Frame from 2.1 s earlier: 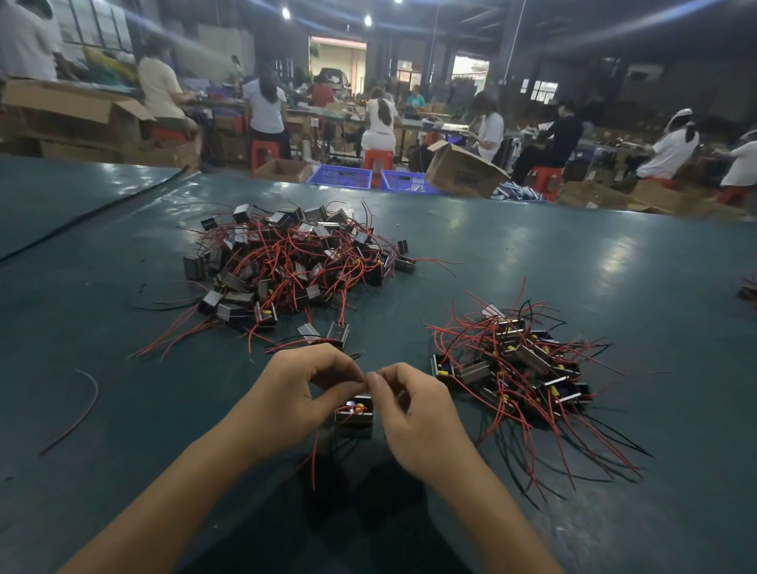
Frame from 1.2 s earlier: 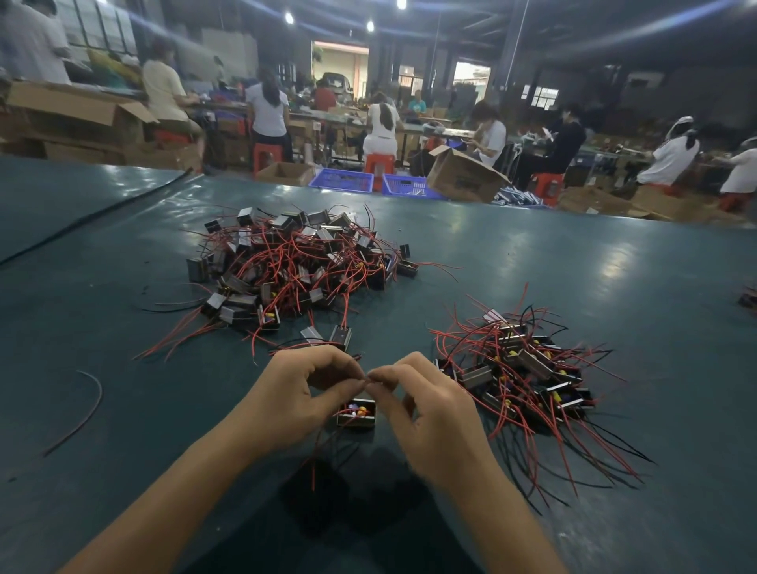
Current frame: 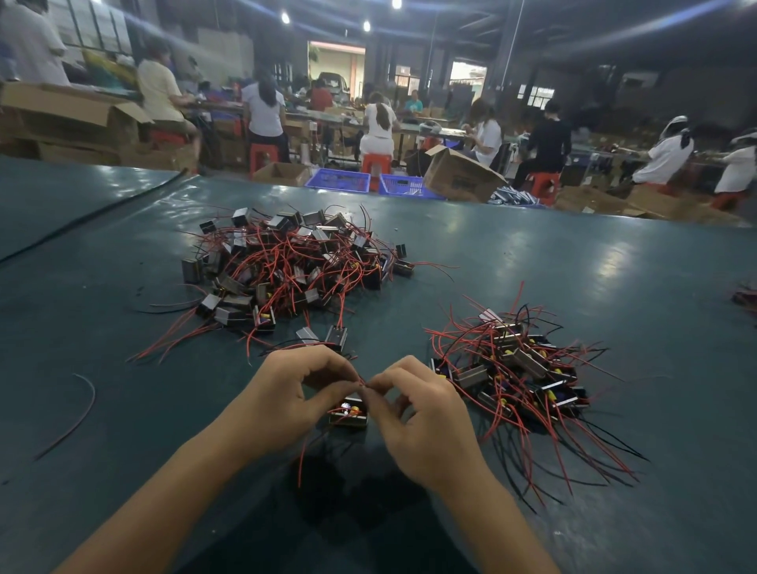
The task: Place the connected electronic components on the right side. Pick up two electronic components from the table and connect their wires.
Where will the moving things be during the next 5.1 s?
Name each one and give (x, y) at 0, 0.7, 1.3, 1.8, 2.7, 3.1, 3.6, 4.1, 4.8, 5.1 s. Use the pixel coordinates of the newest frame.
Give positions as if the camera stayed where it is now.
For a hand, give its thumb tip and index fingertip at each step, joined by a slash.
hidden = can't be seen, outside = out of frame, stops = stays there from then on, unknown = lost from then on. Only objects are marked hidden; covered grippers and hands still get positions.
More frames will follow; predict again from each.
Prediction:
connected pair of black wired components: (349, 414) (344, 415) (342, 416) (345, 421) (526, 309) (521, 342) (516, 379) stops
black component with red and black wires: (336, 338) (336, 338) (336, 338) (336, 338) (336, 338) (336, 338) (319, 380) (332, 405) (339, 400) (357, 399)
black component with red and black wires: (307, 336) (307, 336) (307, 336) (307, 336) (307, 336) (307, 336) (284, 331) (284, 339) (287, 337) (305, 351)
left hand: (356, 388)/(361, 382) (355, 391)/(359, 383) (353, 382)/(354, 374) (361, 393)/(362, 384) (314, 360)/(313, 360) (309, 361)/(302, 340) (291, 336)/(294, 361) (274, 327)/(254, 315) (297, 334)/(290, 319) (306, 334)/(297, 326)
right hand: (360, 389)/(367, 394) (364, 376)/(368, 405) (359, 386)/(355, 383) (364, 377)/(368, 409) (578, 249)/(556, 268) (503, 297)/(541, 267) (345, 370)/(327, 318) (372, 388)/(362, 374) (382, 372)/(380, 331) (397, 356)/(386, 325)

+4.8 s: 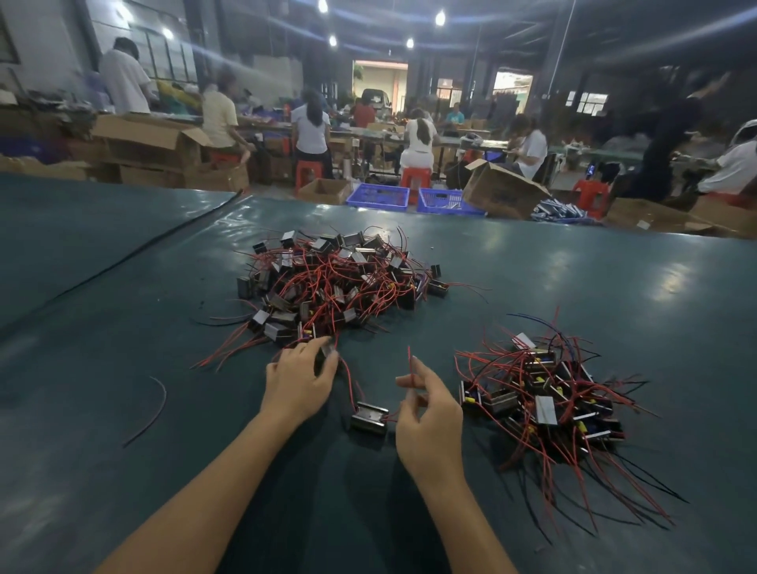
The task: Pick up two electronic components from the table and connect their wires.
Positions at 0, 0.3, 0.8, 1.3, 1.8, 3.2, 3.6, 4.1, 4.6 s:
black component with red and black wires: (370, 418) (387, 418) (404, 437) (406, 443) (408, 437) (431, 410) (423, 411) (421, 408) (410, 409)
black component with red and black wires: (325, 354) (341, 368) (334, 417) (320, 395) (305, 373) hidden hidden hidden hidden
left hand: (334, 352)/(328, 336) (343, 352)/(334, 343) (352, 388)/(350, 395) (350, 406)/(348, 402) (297, 342)/(300, 332) (347, 383)/(346, 348) (356, 394)/(349, 391) (351, 384)/(350, 388) (353, 381)/(369, 366)
right hand: (411, 393)/(410, 354) (425, 379)/(416, 349) (437, 381)/(425, 352) (430, 395)/(439, 343) (416, 403)/(431, 393) (408, 394)/(408, 393) (403, 394)/(407, 394) (405, 390)/(396, 396) (414, 382)/(403, 379)

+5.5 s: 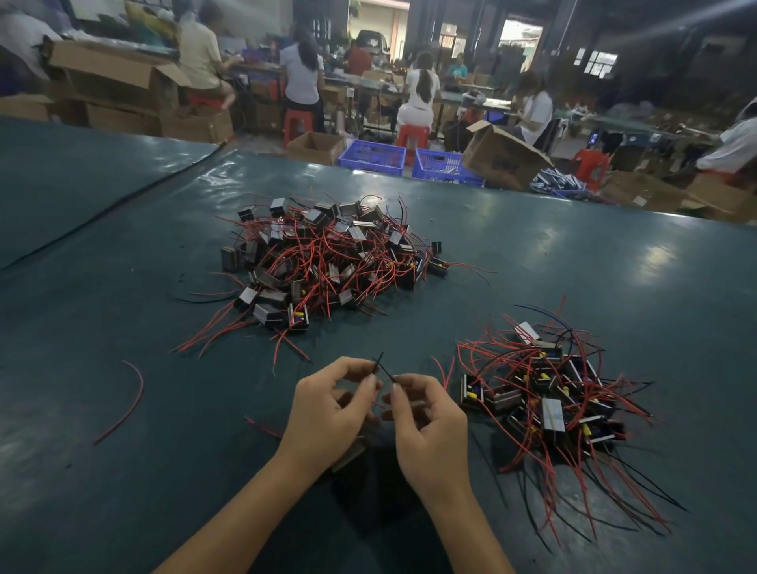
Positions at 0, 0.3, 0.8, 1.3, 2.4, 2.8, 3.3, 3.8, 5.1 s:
black component with red and black wires: (420, 414) (416, 418) (415, 432) (420, 417) (399, 436) (403, 436) (401, 434) (398, 437) (396, 441)
black component with red and black wires: (348, 456) (342, 469) (335, 473) (305, 480) hidden hidden hidden hidden hidden
left hand: (373, 379)/(380, 371) (378, 372)/(387, 366) (373, 368)/(381, 366) (381, 398)/(391, 403) (387, 403)/(386, 404) (382, 407)/(391, 404) (382, 398)/(390, 400) (385, 403)/(389, 410) (387, 403)/(388, 402)
right hand: (393, 387)/(389, 385) (390, 389)/(387, 389) (381, 394)/(378, 394) (387, 385)/(383, 390) (390, 396)/(396, 428) (388, 396)/(389, 406) (399, 392)/(392, 391) (390, 391)/(387, 392) (387, 398)/(386, 433)

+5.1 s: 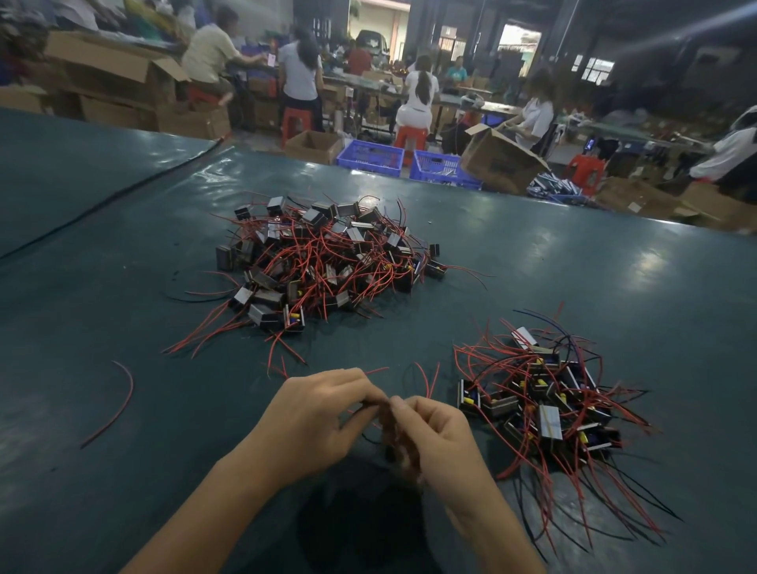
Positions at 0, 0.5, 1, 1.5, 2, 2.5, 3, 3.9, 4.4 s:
black component with red and black wires: (393, 447) (394, 440) (393, 441) (391, 439) (391, 442) (391, 441) (388, 436) (389, 451) (394, 463)
left hand: (384, 408)/(385, 408) (386, 425)/(387, 423) (386, 409)/(384, 405) (390, 410)/(389, 410) (383, 407)/(385, 407) (386, 403)/(384, 400) (354, 378)/(358, 351) (358, 372)/(367, 371) (368, 378)/(375, 383)
right hand: (384, 403)/(383, 440) (390, 405)/(396, 432) (387, 406)/(389, 410) (391, 416)/(402, 430) (387, 410)/(392, 411) (397, 393)/(396, 415) (354, 416)/(357, 395) (389, 388)/(386, 388) (394, 381)/(389, 389)

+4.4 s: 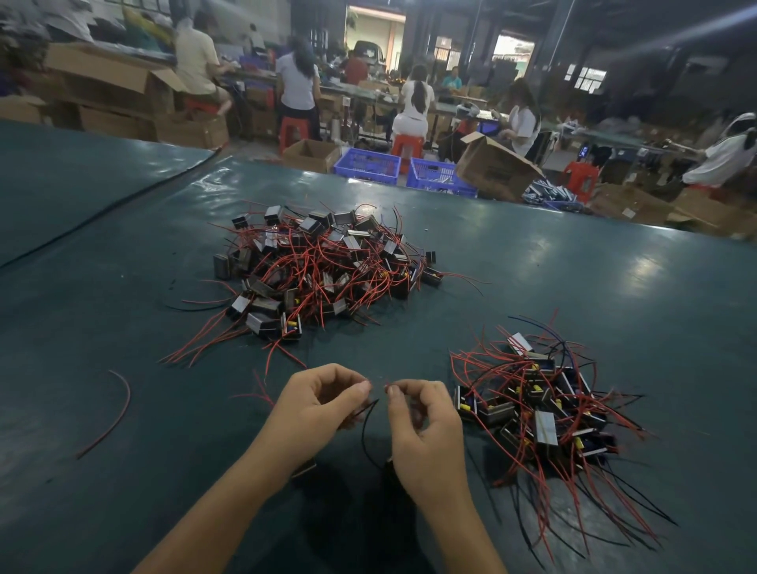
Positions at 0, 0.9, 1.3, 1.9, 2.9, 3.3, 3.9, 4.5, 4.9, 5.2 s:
black component with red and black wires: (392, 471) (396, 474) (402, 472) (398, 471) (366, 474) (368, 483) (368, 469) (342, 468) (341, 475) (345, 469)
black component with red and black wires: (304, 467) (318, 480) (318, 482) (316, 484) (304, 487) (307, 486) (311, 485) (304, 478) (303, 491) (340, 463)
left hand: (365, 386)/(372, 391) (381, 398)/(390, 405) (381, 405)/(390, 415) (381, 405)/(385, 421) (388, 425)/(387, 436) (389, 431)/(391, 433) (385, 417)/(384, 428) (376, 415)/(381, 419) (380, 431)/(383, 434) (379, 418)/(383, 418)
right hand: (391, 389)/(386, 397) (384, 395)/(378, 377) (389, 400)/(385, 387) (391, 399)/(384, 389) (390, 413)/(397, 420) (392, 414)/(398, 431) (389, 410)/(393, 424) (377, 428)/(383, 430) (375, 431)/(391, 447) (378, 415)/(389, 431)

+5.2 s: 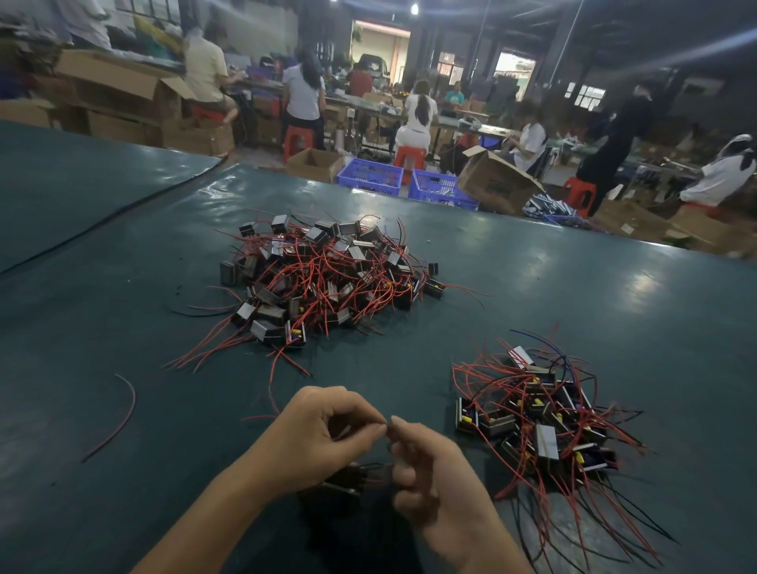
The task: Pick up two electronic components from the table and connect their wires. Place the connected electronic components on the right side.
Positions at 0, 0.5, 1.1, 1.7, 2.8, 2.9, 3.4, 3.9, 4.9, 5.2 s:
black component with red and black wires: (348, 479) (427, 443) (478, 420) (525, 398) stops
black component with red and black wires: (346, 472) (408, 427) hidden hidden hidden hidden hidden hidden hidden hidden
black component with red and black wires: (295, 335) (295, 335) (295, 335) (376, 389) (326, 393) (346, 398) (377, 393) (417, 436) (401, 476) (399, 478)
black component with red and black wires: (267, 333) (267, 333) (267, 333) (267, 333) (267, 333) (267, 333) (269, 325) (319, 356) (347, 453) (352, 449)
left hand: (384, 428)/(389, 428) (310, 353)/(321, 384) (293, 370)/(283, 346) (365, 421)/(371, 417) (294, 345)/(304, 356) (276, 340)/(280, 329) (273, 337)/(269, 318) (302, 339)/(317, 358) (349, 399)/(354, 397) (349, 406)/(350, 393)
right hand: (384, 425)/(393, 441) (454, 360)/(449, 373) (523, 313)/(564, 282) (376, 387)/(374, 373) (343, 414)/(351, 392) (361, 407)/(353, 402) (390, 387)/(382, 369) (449, 368)/(418, 373) (390, 392)/(387, 402) (381, 393)/(376, 402)

